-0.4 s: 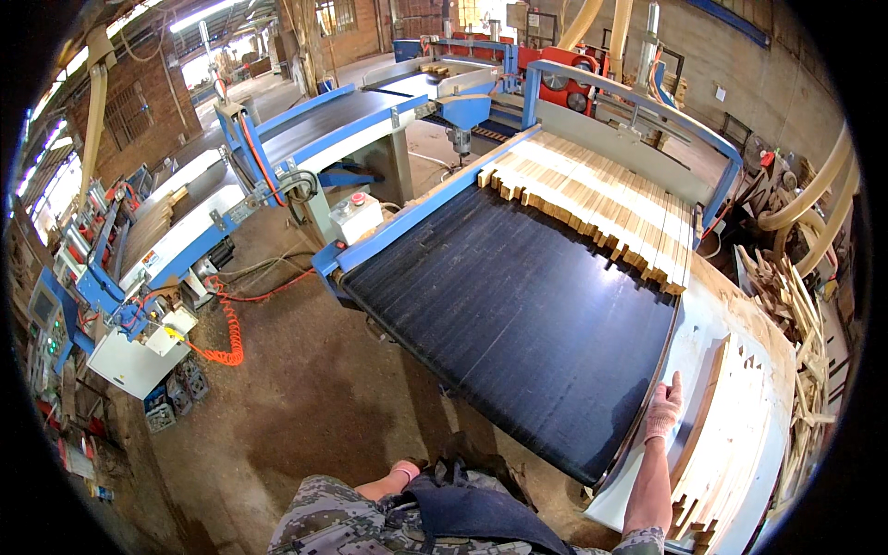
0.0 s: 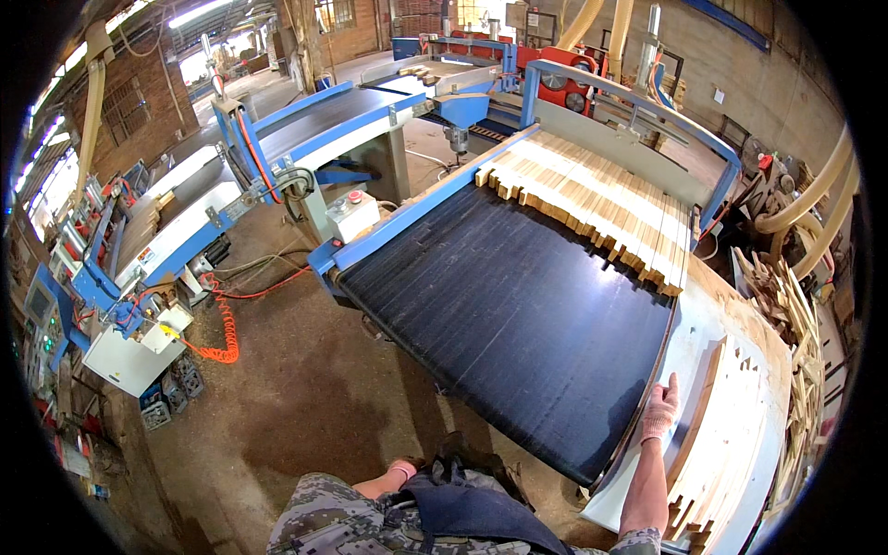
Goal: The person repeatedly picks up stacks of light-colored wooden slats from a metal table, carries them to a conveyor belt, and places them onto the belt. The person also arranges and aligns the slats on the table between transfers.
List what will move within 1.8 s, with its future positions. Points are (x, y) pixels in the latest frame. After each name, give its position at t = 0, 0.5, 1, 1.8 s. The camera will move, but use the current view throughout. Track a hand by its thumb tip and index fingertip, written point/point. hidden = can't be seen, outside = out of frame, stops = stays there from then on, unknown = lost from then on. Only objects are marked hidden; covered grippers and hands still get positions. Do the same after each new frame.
left hand: (420, 464)/(420, 460) (419, 464)/(418, 464) (416, 474)/(412, 475) (377, 463)/(372, 469)
right hand: (659, 386)/(675, 374) (661, 387)/(676, 374) (662, 386)/(677, 373) (632, 380)/(646, 363)

